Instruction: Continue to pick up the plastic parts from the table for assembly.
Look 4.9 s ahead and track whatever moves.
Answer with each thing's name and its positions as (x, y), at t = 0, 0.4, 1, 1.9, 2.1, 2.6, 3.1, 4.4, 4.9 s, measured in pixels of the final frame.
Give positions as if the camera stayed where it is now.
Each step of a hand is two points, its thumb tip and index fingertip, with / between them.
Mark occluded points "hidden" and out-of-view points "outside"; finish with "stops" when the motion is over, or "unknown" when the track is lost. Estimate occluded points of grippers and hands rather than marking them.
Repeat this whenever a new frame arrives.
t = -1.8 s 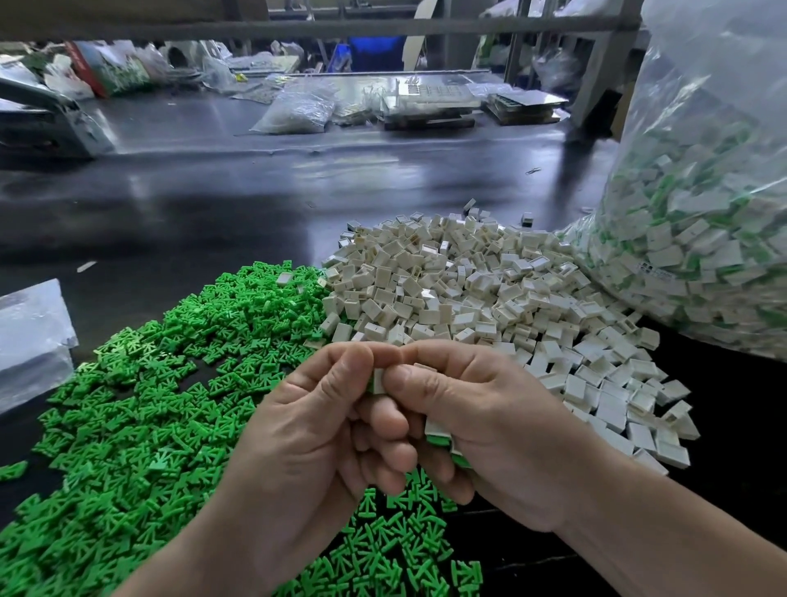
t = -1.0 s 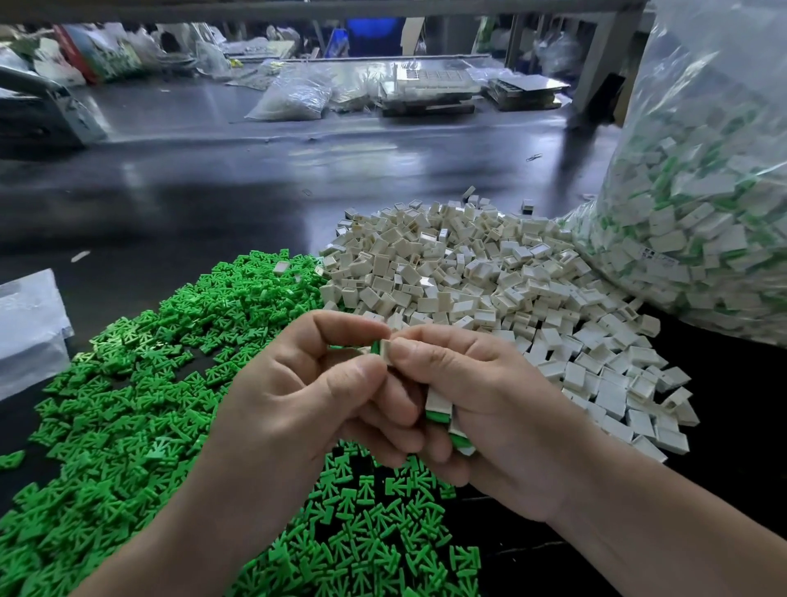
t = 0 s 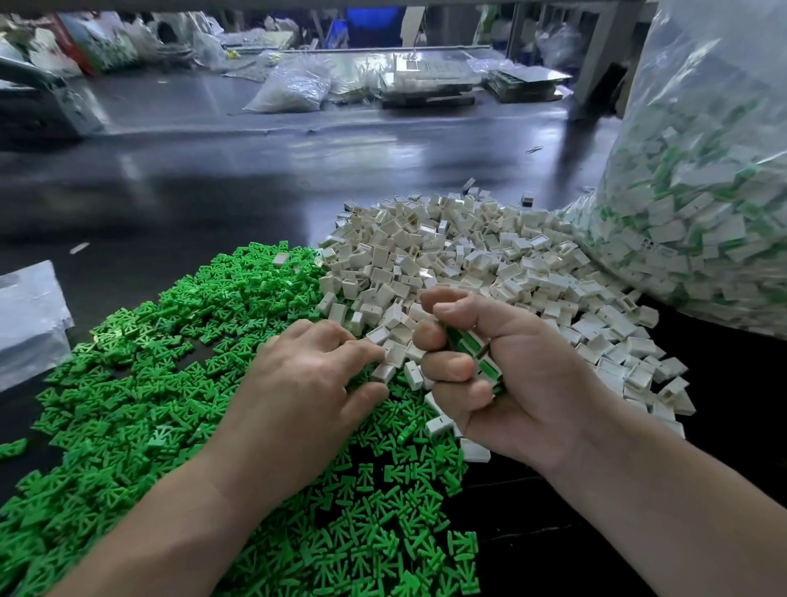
handful of green-and-white plastic parts: (475, 357) (461, 364) (447, 391) (457, 373) (455, 373) (453, 382) (443, 399) stops
white plastic housing: (384, 372) (386, 379) (367, 327) (407, 333) (404, 333) (401, 337) (384, 340) (393, 341) (391, 341)
green plastic clip: hidden hidden hidden hidden hidden (362, 351) (376, 350) (383, 344) (381, 346)
left hand: (393, 381)/(384, 352) (396, 387)/(400, 365) (354, 323)/(368, 307) (383, 432)/(383, 406) (384, 410)/(374, 409) (354, 343)/(375, 317) (377, 343)/(369, 340) (381, 346)/(411, 314) (378, 343)/(413, 313)
right hand: (430, 324)/(420, 303) (420, 308)/(418, 328) (390, 332)/(389, 356) (410, 324)/(418, 342) (408, 327)/(421, 340) (400, 333)/(397, 345) (385, 334)/(388, 354) (395, 329)/(377, 362) (397, 328)/(376, 361)

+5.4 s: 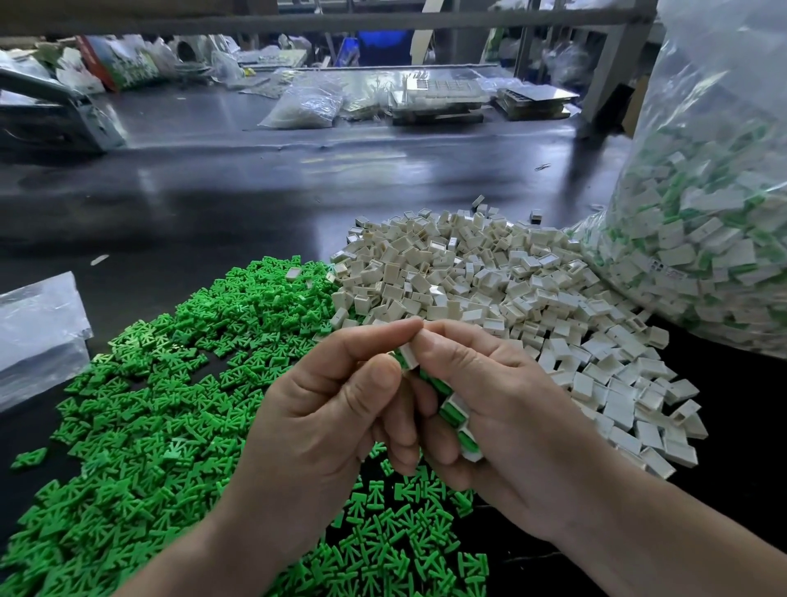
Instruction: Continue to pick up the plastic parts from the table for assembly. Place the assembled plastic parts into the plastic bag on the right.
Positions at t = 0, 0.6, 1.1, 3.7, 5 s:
pile of green plastic clips: (205, 425) (205, 425) (205, 425) (205, 425) (203, 447)
left hand: (397, 369)/(418, 326) (391, 353)/(416, 338) (389, 358)/(416, 342) (436, 411)/(434, 375) outside/(343, 432)
right hand: (408, 342)/(405, 387) (401, 350)/(405, 404) (402, 350)/(400, 400) outside/(763, 45) outside/(341, 430)

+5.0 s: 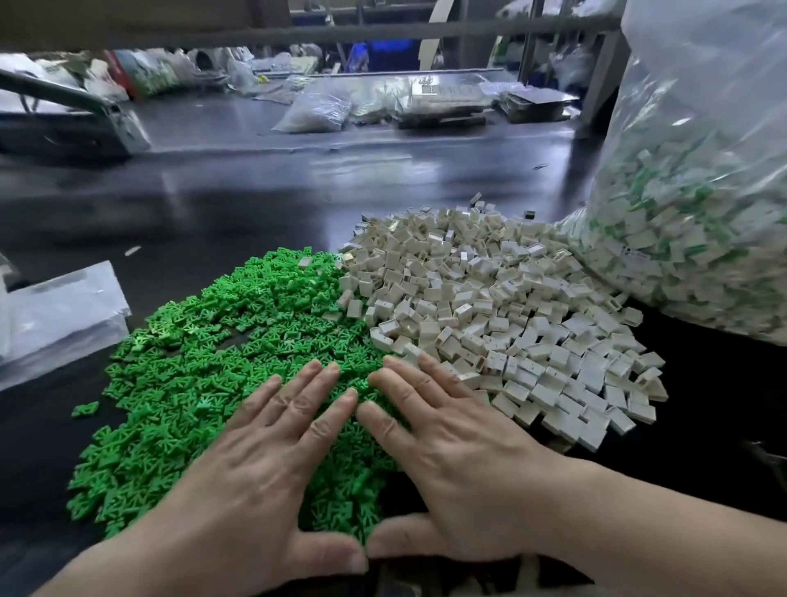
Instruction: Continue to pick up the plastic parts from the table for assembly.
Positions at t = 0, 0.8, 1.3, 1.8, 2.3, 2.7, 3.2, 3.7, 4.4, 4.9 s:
white plastic housing: hidden hidden hidden hidden hidden hidden (417, 281) (398, 306) (383, 313) (384, 308)
green plastic clip: hidden hidden hidden hidden hidden hidden (360, 293) (364, 290) (377, 311) (373, 303)
pile of green plastic clips: (234, 388) (222, 379) (223, 376) (224, 371) stops
pile of white plastic housings: (489, 308) (486, 303) (484, 301) (486, 298) (473, 281) stops
left hand: (368, 540)/(348, 390) (406, 562)/(382, 350) (393, 507)/(385, 372) (383, 390)/(352, 308) (389, 344)/(382, 327) (361, 309)/(362, 276) (354, 302)/(367, 291) (364, 297)/(367, 292) (368, 312)/(380, 305) (368, 301)/(375, 297)
right hand: (355, 534)/(345, 382) (390, 413)/(406, 316) (392, 402)/(408, 312) (386, 374)/(404, 296) (396, 320)/(404, 326) (425, 290)/(411, 273) (410, 251)/(403, 277) (395, 300)/(387, 302) (381, 319)/(372, 316) (384, 310)/(372, 311)

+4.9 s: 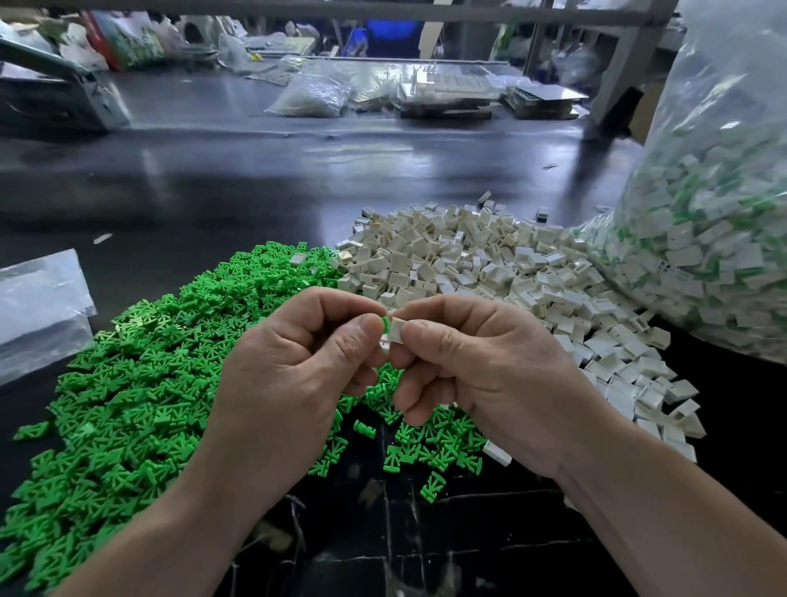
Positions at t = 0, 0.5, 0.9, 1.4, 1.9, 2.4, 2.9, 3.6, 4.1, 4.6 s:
white plastic housing: (397, 330) (391, 336) (386, 361) (427, 333) (468, 306) hidden hidden (446, 386) (463, 355) (453, 357)
green plastic clip: (386, 325) (379, 335) (400, 325) (426, 312) (452, 300) hidden hidden (439, 388) (454, 352) hidden
left hand: (380, 322)/(389, 317) (380, 318)/(397, 314) (398, 329)/(414, 342) (399, 349)/(411, 339) (340, 306)/(352, 298) (384, 372)/(390, 357) (383, 324)/(393, 292) (407, 352)/(421, 321) (389, 421)/(382, 364) (366, 377)/(366, 358)
right hand: (398, 333)/(383, 332) (391, 332)/(392, 365) (385, 355)/(385, 388) (386, 347)/(387, 379) (448, 304)/(452, 307) (395, 348)/(403, 348) (395, 335)/(391, 342) (394, 336)/(396, 371) (421, 321)/(410, 318) (410, 327)/(406, 321)

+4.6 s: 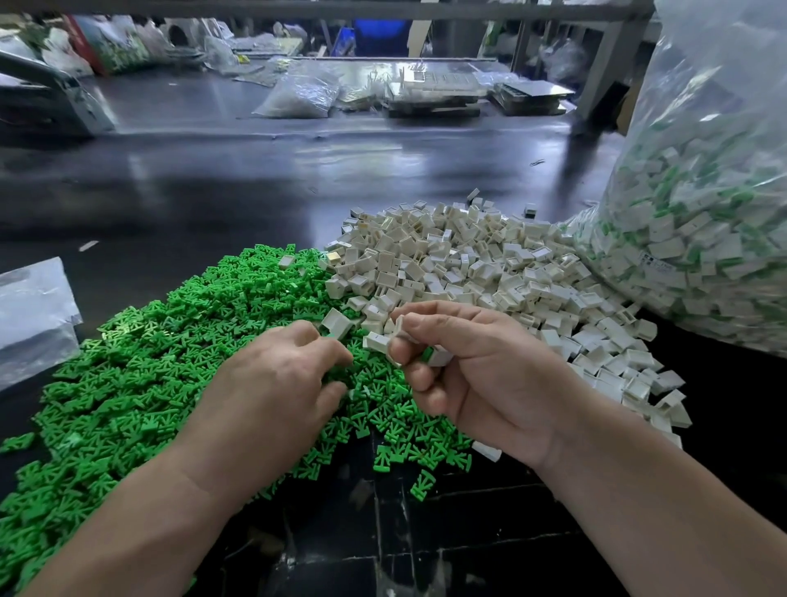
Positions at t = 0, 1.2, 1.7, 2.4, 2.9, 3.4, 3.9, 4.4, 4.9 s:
white plastic housing: (440, 356) (427, 372) hidden hidden hidden hidden hidden hidden hidden
white plastic housing: (405, 326) (380, 338) (373, 336) (373, 341) (379, 340) (379, 340) (375, 329) (374, 331) (378, 349)
green plastic clip: hidden hidden (360, 332) (362, 336) (369, 340) (371, 339) (368, 330) (368, 331) (370, 351)
left hand: (356, 377)/(356, 359) (343, 334)/(359, 312) (349, 331)/(351, 335) (361, 319)/(376, 323) (360, 330)/(397, 323) (380, 337)/(401, 316) (375, 333)/(394, 307) (372, 320)/(398, 314) (369, 359)/(380, 343)
right hand: (397, 326)/(393, 321) (377, 342)/(372, 345) (374, 339)/(372, 354) (378, 339)/(374, 365) (379, 335)/(385, 363) (383, 334)/(372, 359) (380, 326)/(385, 360) (376, 326)/(387, 370) (373, 343)/(385, 369)

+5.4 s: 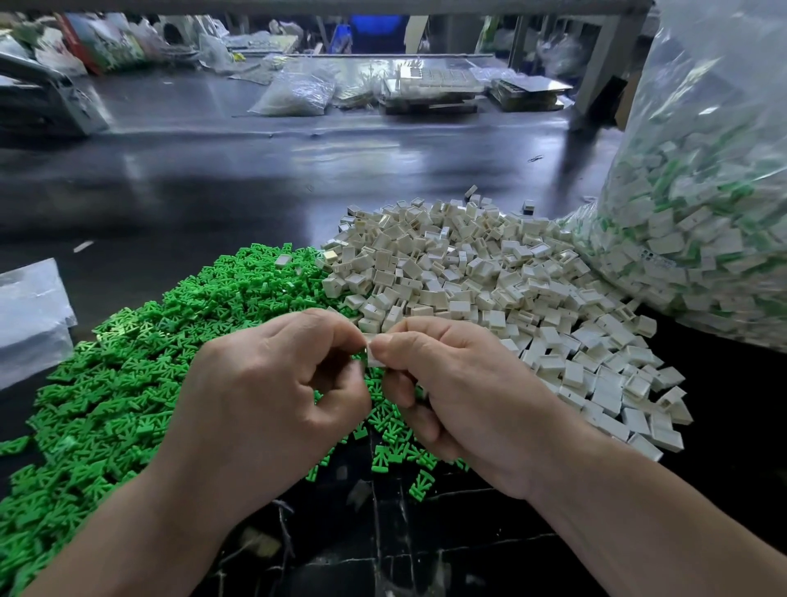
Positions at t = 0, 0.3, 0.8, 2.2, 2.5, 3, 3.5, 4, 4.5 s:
white plastic housing: hidden hidden (463, 339) (437, 368) (437, 368) hidden hidden hidden hidden
white plastic housing: (373, 354) (373, 360) (464, 320) (427, 351) hidden hidden hidden hidden hidden
green plastic clip: (401, 336) (420, 329) (449, 317) (412, 352) hidden hidden hidden hidden hidden
white plastic housing: hidden hidden hidden (401, 326) (388, 334) (380, 342) (385, 320) (376, 324) (376, 322)
green plastic clip: hidden hidden hidden hidden hidden hidden (362, 332) (341, 317) (356, 321)
left hand: (356, 361)/(366, 351) (366, 342)/(362, 361) (370, 376)/(380, 362) (351, 312)/(337, 290) (331, 367)/(268, 347) (333, 340)/(335, 335) (354, 336)/(358, 313) (332, 317)/(341, 315) (354, 323)/(352, 327)
right hand: (368, 343)/(384, 376) (372, 346)/(383, 375) (423, 298)/(434, 304) (390, 316)/(385, 329) (385, 325)/(385, 326) (376, 342)/(367, 342) (388, 325)/(384, 328) (380, 327)/(374, 339) (383, 323)/(376, 347)

